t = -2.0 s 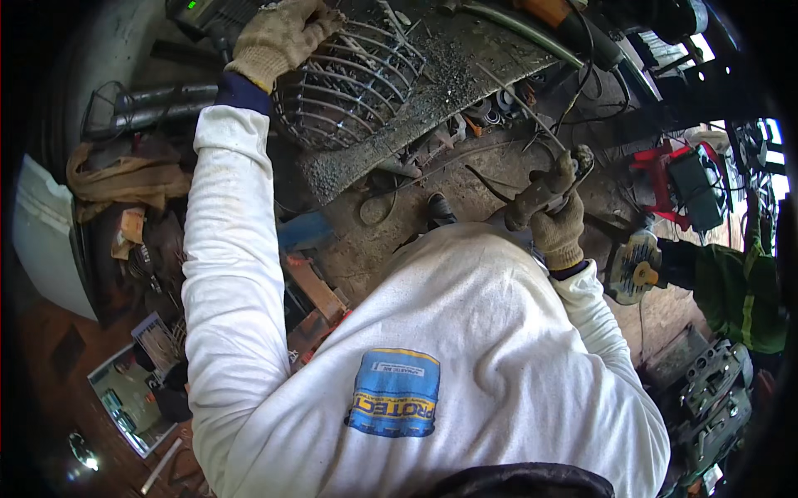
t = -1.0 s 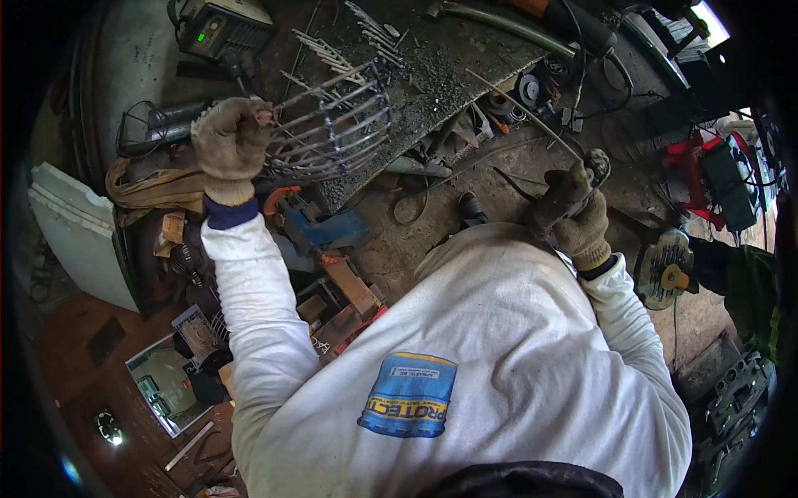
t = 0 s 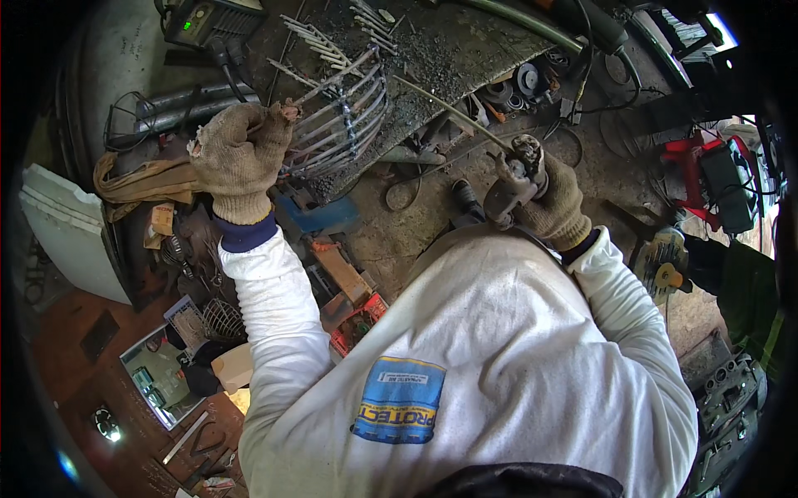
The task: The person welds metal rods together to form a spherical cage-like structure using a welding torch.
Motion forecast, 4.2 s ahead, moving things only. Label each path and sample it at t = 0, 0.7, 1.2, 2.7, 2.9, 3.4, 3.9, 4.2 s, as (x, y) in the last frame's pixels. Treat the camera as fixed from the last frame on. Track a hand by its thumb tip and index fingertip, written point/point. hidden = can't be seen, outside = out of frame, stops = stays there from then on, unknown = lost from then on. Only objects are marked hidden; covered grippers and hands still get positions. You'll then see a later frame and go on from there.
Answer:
welding electrode holder with rod: (515, 182) (503, 174) (535, 177) (513, 178) (505, 179) (502, 185) (529, 180) (507, 180)

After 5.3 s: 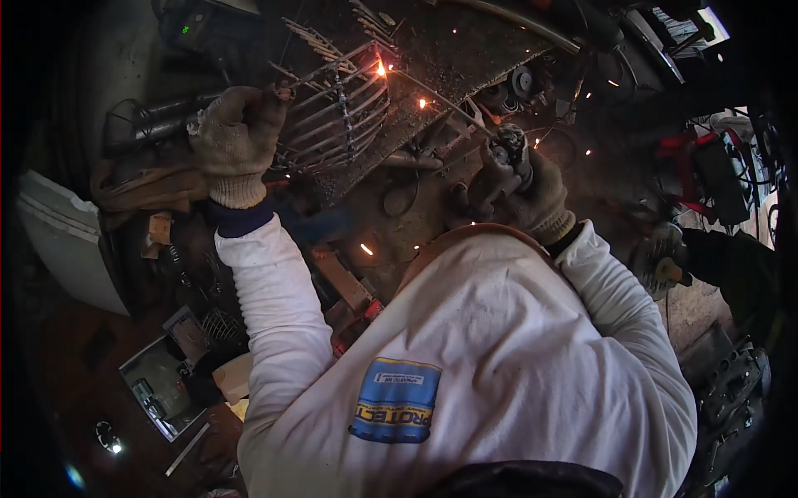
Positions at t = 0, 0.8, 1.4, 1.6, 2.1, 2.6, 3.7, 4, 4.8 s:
welding electrode holder with rod: (500, 169) (521, 171) (490, 164) (490, 164) (486, 164) (512, 142) (527, 143) (515, 173) (474, 172)
left hand: (291, 87)/(265, 100) (296, 87)/(266, 94) (286, 80)/(260, 84) (287, 77)/(263, 81) (288, 75)/(264, 81) (289, 75)/(266, 80) (300, 67)/(276, 73) (288, 70)/(267, 73) (291, 50)/(268, 61)
right hand: (489, 180)/(496, 158) (495, 175)/(498, 155) (489, 185)/(497, 148) (488, 186)/(496, 148) (486, 183)/(493, 150) (494, 184)/(496, 153) (506, 174)/(500, 154) (500, 182)/(508, 152) (488, 182)/(495, 148)

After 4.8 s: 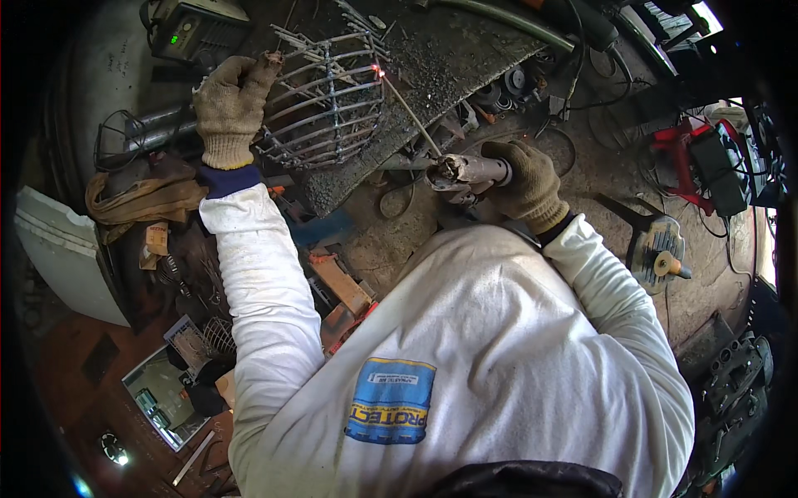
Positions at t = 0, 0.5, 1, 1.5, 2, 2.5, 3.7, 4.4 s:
metal rod cage: (324, 102) (324, 103) (324, 103) (321, 100) (323, 102) (324, 104) (320, 135) (334, 125)
welding electrode holder with rod: (466, 174) (468, 171) (469, 168) (463, 168) (457, 170) (475, 176) (524, 166) (511, 182)
left hand: (276, 58)/(254, 70) (271, 64)/(255, 64) (253, 72)/(268, 50) (280, 59)/(257, 68) (277, 59)/(253, 68) (274, 65)/(257, 74) (263, 134)/(242, 128) (287, 109)/(259, 115)
right hand: (481, 184)/(487, 149) (477, 167)/(482, 151) (474, 179)/(476, 146) (478, 177)/(484, 145) (478, 176)/(483, 146) (479, 182)/(489, 151) (517, 178)/(526, 142) (502, 195)/(508, 161)

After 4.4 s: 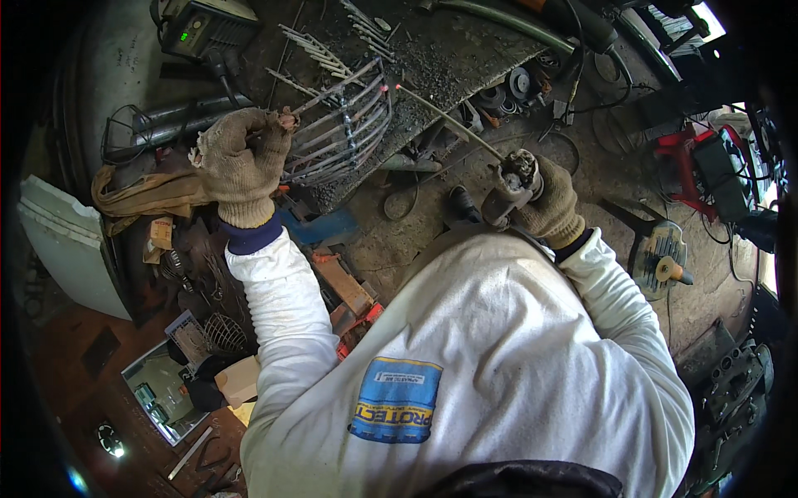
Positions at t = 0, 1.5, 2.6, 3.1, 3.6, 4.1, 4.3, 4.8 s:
metal rod cage: (339, 126) (339, 118) (339, 116) (343, 115) (340, 114) (334, 109) (333, 110) (325, 105)
welding electrode holder with rod: (512, 186) (492, 176) (504, 178) (490, 174) (502, 180) (492, 175) (484, 174) (477, 172)
left hand: (293, 109)/(266, 115) (289, 94)/(271, 94) (295, 91)/(271, 94) (299, 88)/(272, 91) (299, 93)/(280, 87) (294, 80)/(265, 89) (290, 82)/(263, 89) (280, 88)/(263, 78)
right hand: (503, 197)/(510, 164) (491, 180)/(498, 150) (492, 188)/(504, 152) (488, 188)/(497, 152) (493, 188)/(494, 160) (484, 189)/(494, 154) (481, 187)/(490, 154) (480, 177)/(481, 155)

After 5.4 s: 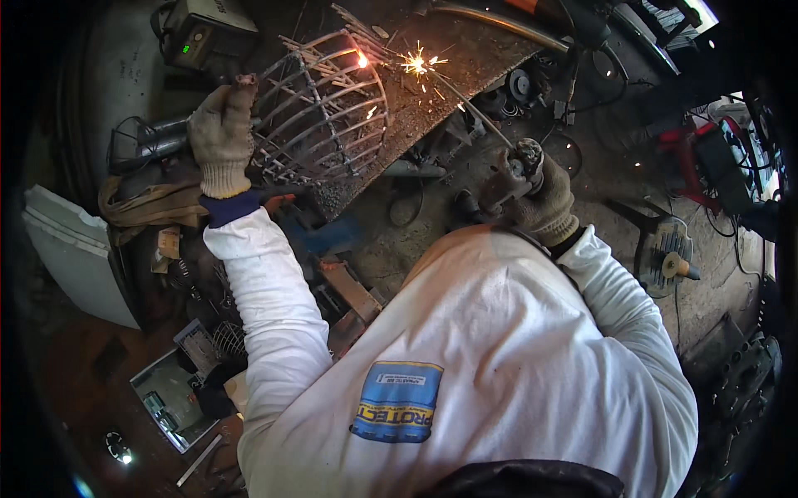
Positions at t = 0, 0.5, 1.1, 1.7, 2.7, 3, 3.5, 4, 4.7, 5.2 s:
metal rod cage: (319, 110) (329, 116) (332, 118) (334, 118) (332, 119) (332, 119) (331, 117) (334, 116) stops
welding electrode holder with rod: (514, 174) (489, 170) (473, 159) (492, 147) (480, 163) (490, 141) (474, 152) (470, 161) (491, 164) (486, 157)
left hand: (249, 84)/(248, 96) (262, 82)/(265, 87) (270, 85)/(269, 82) (267, 72)/(276, 73) (274, 76)/(268, 76) (277, 80)/(268, 76) (269, 75)/(269, 77) (278, 74)/(276, 80) (279, 78)/(264, 86) (277, 77)/(264, 86)
right hand: (503, 183)/(509, 156) (488, 184)/(495, 148) (472, 169)/(478, 139) (480, 163)/(488, 139) (473, 170)/(473, 143) (479, 160)/(489, 136) (472, 172)/(482, 142) (471, 176)/(481, 142) (487, 180)/(493, 149) (482, 179)/(489, 145)

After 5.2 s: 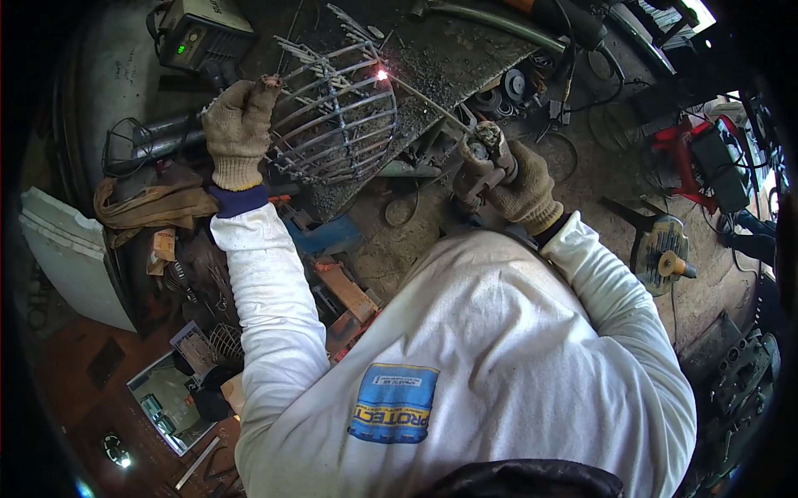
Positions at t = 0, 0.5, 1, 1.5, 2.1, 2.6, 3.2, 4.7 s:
metal rod cage: (334, 115) (336, 114) (335, 112) (334, 111) (341, 108) (353, 105) (355, 123) (356, 121)
welding electrode holder with rod: (484, 159) (481, 159) (489, 151) (497, 143) (474, 156) (481, 161) (481, 168) (480, 160)
left hand: (275, 80)/(262, 89) (273, 81)/(262, 87) (262, 100)/(260, 72) (265, 89)/(266, 73) (287, 67)/(283, 64) (300, 63)/(316, 37) (340, 64)/(317, 52) (320, 61)/(322, 48)
right hand: (480, 182)/(486, 147) (479, 177)/(486, 147) (477, 171)/(475, 136) (488, 163)/(491, 139) (478, 175)/(488, 144) (493, 175)/(503, 146) (492, 182)/(499, 155) (485, 174)/(498, 148)

